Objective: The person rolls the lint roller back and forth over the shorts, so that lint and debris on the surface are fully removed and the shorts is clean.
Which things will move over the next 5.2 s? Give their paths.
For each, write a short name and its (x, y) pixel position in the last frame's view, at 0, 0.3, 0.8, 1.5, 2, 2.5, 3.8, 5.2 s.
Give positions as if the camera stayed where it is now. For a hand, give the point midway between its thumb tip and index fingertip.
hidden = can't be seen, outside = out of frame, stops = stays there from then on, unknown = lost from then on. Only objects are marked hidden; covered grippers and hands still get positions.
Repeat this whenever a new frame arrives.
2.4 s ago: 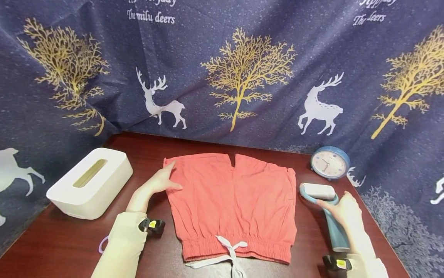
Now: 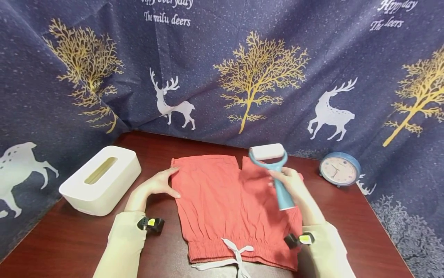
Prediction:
blue lint roller with white roll: (275, 169) (241, 168) (212, 169) (204, 177) (204, 177) (204, 177) (205, 186) (214, 211)
right hand: (270, 174) (236, 173) (206, 173) (198, 180) (198, 182) (199, 180) (199, 188) (209, 217)

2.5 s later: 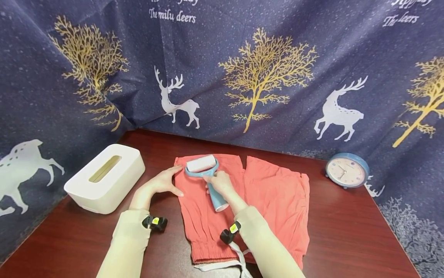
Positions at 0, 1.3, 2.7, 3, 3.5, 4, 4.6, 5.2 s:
blue lint roller with white roll: (208, 177) (209, 186) (218, 211) (222, 220) (227, 231) (229, 234) (224, 224) (219, 213)
right hand: (203, 179) (203, 187) (213, 218) (216, 228) (222, 240) (224, 243) (219, 232) (213, 220)

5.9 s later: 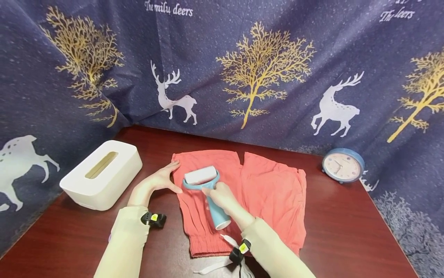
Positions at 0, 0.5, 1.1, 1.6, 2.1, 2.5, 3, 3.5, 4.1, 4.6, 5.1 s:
blue lint roller with white roll: (207, 189) (203, 177) (199, 170) (197, 165) (198, 163) (204, 154) (217, 161) (221, 169) (220, 170) (220, 171) (221, 176)
right hand: (203, 192) (197, 181) (195, 171) (193, 167) (192, 164) (199, 157) (213, 164) (216, 171) (216, 172) (216, 173) (217, 178)

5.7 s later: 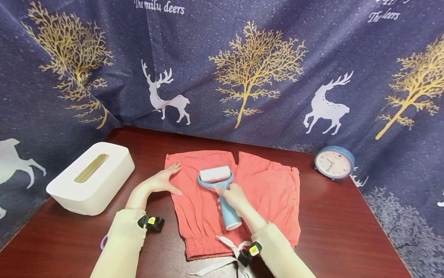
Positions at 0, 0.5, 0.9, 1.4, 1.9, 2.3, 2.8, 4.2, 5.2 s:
blue lint roller with white roll: (221, 188) (225, 197) (228, 204) (233, 215) (240, 230) (243, 233) (238, 224) (223, 193) (216, 176)
right hand: (216, 192) (220, 203) (222, 210) (227, 223) (236, 239) (238, 242) (234, 233) (219, 198) (211, 177)

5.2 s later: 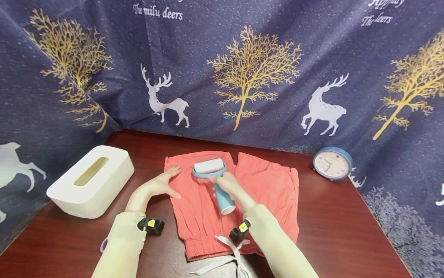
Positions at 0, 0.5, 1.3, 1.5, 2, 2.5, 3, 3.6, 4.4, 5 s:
blue lint roller with white roll: (215, 178) (211, 169) (209, 163) (212, 157) (230, 156) (241, 161) (252, 164) (261, 169) (258, 173) (258, 176)
right hand: (210, 179) (207, 171) (205, 165) (208, 161) (226, 158) (237, 164) (249, 167) (257, 171) (254, 174) (255, 178)

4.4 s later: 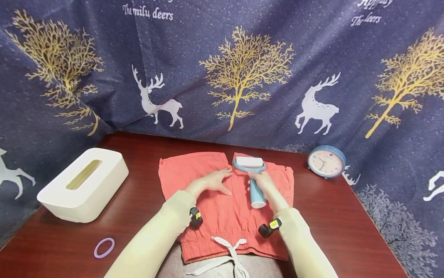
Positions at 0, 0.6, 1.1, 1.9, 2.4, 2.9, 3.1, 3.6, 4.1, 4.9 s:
blue lint roller with white roll: (253, 173) (253, 176) (255, 182) (261, 200) (264, 213) (272, 229) (274, 236) (276, 238) (271, 229) (265, 213)
right hand: (249, 174) (250, 178) (252, 184) (255, 205) (258, 220) (266, 238) (270, 245) (272, 249) (267, 239) (260, 221)

